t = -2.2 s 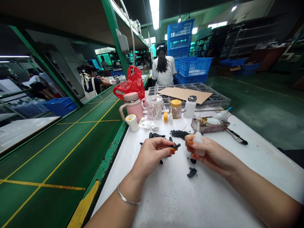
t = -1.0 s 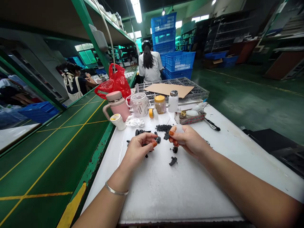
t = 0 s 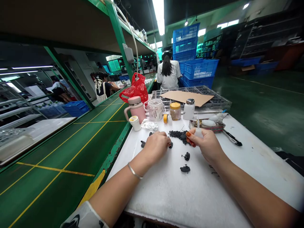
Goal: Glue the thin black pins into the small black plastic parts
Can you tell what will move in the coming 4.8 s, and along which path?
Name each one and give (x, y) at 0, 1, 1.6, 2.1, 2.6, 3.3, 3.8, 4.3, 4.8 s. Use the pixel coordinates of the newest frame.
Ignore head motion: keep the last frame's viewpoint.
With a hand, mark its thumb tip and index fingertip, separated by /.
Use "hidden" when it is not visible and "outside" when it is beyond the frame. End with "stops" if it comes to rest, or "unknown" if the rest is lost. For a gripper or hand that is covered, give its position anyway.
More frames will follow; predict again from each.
small white glue bottle: (199, 134) (218, 126) (214, 127) (197, 141) (193, 144) (194, 143) (195, 143) stops
dark plastic part assembly: (184, 136) (200, 129) (197, 126) (179, 144) (176, 146) stops
small oblong black plastic part: (171, 145) (170, 138) stops
left hand: (167, 142)/(170, 144) (197, 149)/(200, 152) (190, 146)/(191, 145) (171, 138)/(168, 138) (171, 140)/(168, 139) (170, 139)/(169, 139) (172, 142)/(166, 136) (172, 143)/(167, 139) (171, 142)/(166, 141)
right hand: (185, 132)/(190, 139) (203, 122)/(204, 127) (200, 123)/(201, 131) (180, 141)/(185, 147) (177, 144)/(182, 151) (178, 144)/(182, 151) (179, 144)/(184, 149) (179, 145)/(185, 149) (178, 148)/(184, 152)

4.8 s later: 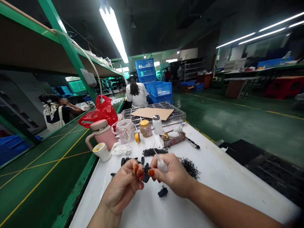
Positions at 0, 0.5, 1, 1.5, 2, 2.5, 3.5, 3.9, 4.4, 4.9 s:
small white glue bottle: (162, 165) (161, 171) (160, 172) (160, 172) (159, 172) (158, 169) (157, 173) (158, 164) (165, 168) (181, 164)
dark plastic part assembly: (146, 173) (146, 183) (145, 184) (146, 185) (146, 185) (148, 185) (145, 181) (146, 173) (162, 176) (159, 181)
small oblong black plastic part: (143, 160) (143, 160) (143, 160) (143, 160) (143, 160) (143, 160) (143, 160) (143, 160) (143, 160) (147, 166)
left hand: (139, 169)/(136, 169) (141, 171)/(138, 171) (143, 174)/(141, 175) (143, 174)/(141, 176) (143, 173)/(141, 177) (145, 175)/(143, 178) (145, 175)/(143, 176) (142, 167)/(140, 165) (139, 162)/(138, 163) (144, 169)/(146, 167)
right hand: (146, 176)/(154, 177) (145, 184)/(155, 183) (146, 183)/(155, 185) (146, 185)/(155, 185) (147, 183)/(155, 185) (145, 183)/(155, 183) (145, 180)/(155, 184) (145, 173)/(152, 175) (164, 181)/(169, 178) (186, 176)/(184, 174)

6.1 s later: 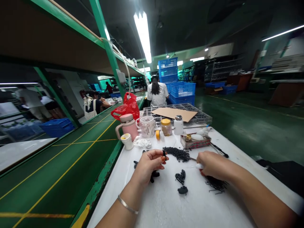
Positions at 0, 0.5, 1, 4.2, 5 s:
small white glue bottle: (199, 166) (197, 161) (194, 155) (194, 145) (200, 153)
small oblong black plastic part: (164, 153) (160, 154) (165, 159) (152, 148) (162, 151)
left hand: (168, 157)/(168, 154) (164, 158)/(164, 153) (168, 162)/(169, 153) (159, 153)/(155, 147) (163, 156)/(160, 149)
right hand: (209, 171)/(207, 171) (157, 161)/(153, 155) (183, 162)/(185, 166) (186, 147)/(188, 151) (201, 161)/(200, 160)

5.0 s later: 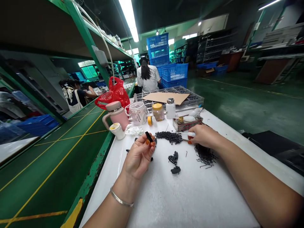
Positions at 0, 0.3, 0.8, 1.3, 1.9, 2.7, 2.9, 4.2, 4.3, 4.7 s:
small white glue bottle: (190, 134) (192, 133) (190, 143) (181, 147) (177, 142) (175, 140) (176, 139) (176, 144) (174, 146) (186, 131)
small oblong black plastic part: (149, 137) (148, 137) (152, 139) (154, 138) (155, 137) (153, 139) (154, 140) (152, 138) (152, 137) (131, 131)
thin flat metal tool: (186, 140) (185, 137) (170, 142) (167, 143) (163, 140) (163, 142) (163, 144) (163, 142) (163, 141) (174, 136)
left hand: (152, 142)/(149, 135) (152, 143)/(149, 135) (155, 143)/(153, 137) (157, 142)/(154, 137) (155, 140)/(148, 132) (154, 142)/(148, 130) (154, 142)/(148, 129) (154, 141)/(154, 135) (153, 141)/(153, 135) (139, 134)/(135, 130)
right hand: (192, 141)/(191, 140) (191, 137)/(192, 140) (179, 144)/(174, 144) (176, 146)/(171, 145) (170, 142)/(168, 141) (166, 146)/(168, 143) (165, 144)/(168, 149) (165, 145)/(169, 146) (165, 145)/(169, 146) (175, 136)/(180, 141)

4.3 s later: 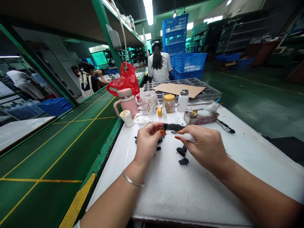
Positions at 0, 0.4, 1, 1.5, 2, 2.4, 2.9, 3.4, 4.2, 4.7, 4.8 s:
small white glue bottle: (188, 137) (203, 123) (209, 126) (199, 140) (200, 134) (192, 138) (189, 140) (190, 138) (190, 132) (200, 120) (200, 120)
small oblong black plastic part: (165, 127) (143, 117) (154, 120) (155, 122) (167, 129) (174, 133) (176, 134) (177, 135) (177, 134) (173, 132) (174, 132)
thin flat metal tool: (175, 132) (188, 128) (204, 134) hidden hidden hidden hidden (211, 132) stops
thin black pin: (196, 148) (196, 148) (196, 148) (195, 148) (178, 134) hidden hidden hidden hidden hidden hidden
left hand: (165, 130)/(166, 124) (151, 122)/(147, 117) (156, 125)/(153, 120) (158, 126)/(156, 120) (171, 134)/(168, 128) (177, 138)/(173, 132) (179, 139)/(176, 133) (179, 139)/(175, 126) (177, 138)/(175, 135) (174, 135)/(173, 132) (175, 136)/(174, 133)
right hand: (178, 135)/(181, 137) (189, 127)/(194, 134) (205, 133)/(202, 132) (202, 145)/(200, 147) (185, 134)/(183, 135) (184, 139)/(181, 137) (185, 140)/(184, 140) (182, 138)/(183, 138) (178, 136)/(185, 137) (196, 117)/(190, 111) (197, 117)/(194, 112)

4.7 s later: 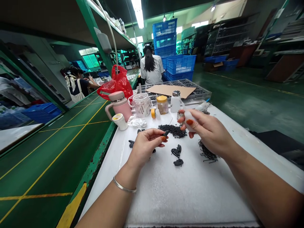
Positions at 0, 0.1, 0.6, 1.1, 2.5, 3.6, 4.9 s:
small white glue bottle: (190, 121) (191, 121) (196, 119) (194, 121) (188, 127) (182, 133) (199, 121)
small oblong black plastic part: (166, 134) (167, 134) (169, 137) (169, 138) (166, 135) (169, 138) (182, 129)
left hand: (167, 137)/(166, 134) (168, 138)/(167, 135) (170, 141)/(170, 138) (171, 141)/(170, 139) (167, 138)/(163, 129) (173, 143)/(169, 139) (175, 146)/(175, 147)
right hand: (186, 118)/(180, 112) (187, 118)/(185, 113) (192, 120)/(191, 119) (188, 122)/(190, 123) (177, 131)/(179, 126) (170, 139)/(173, 141) (183, 124)/(189, 130)

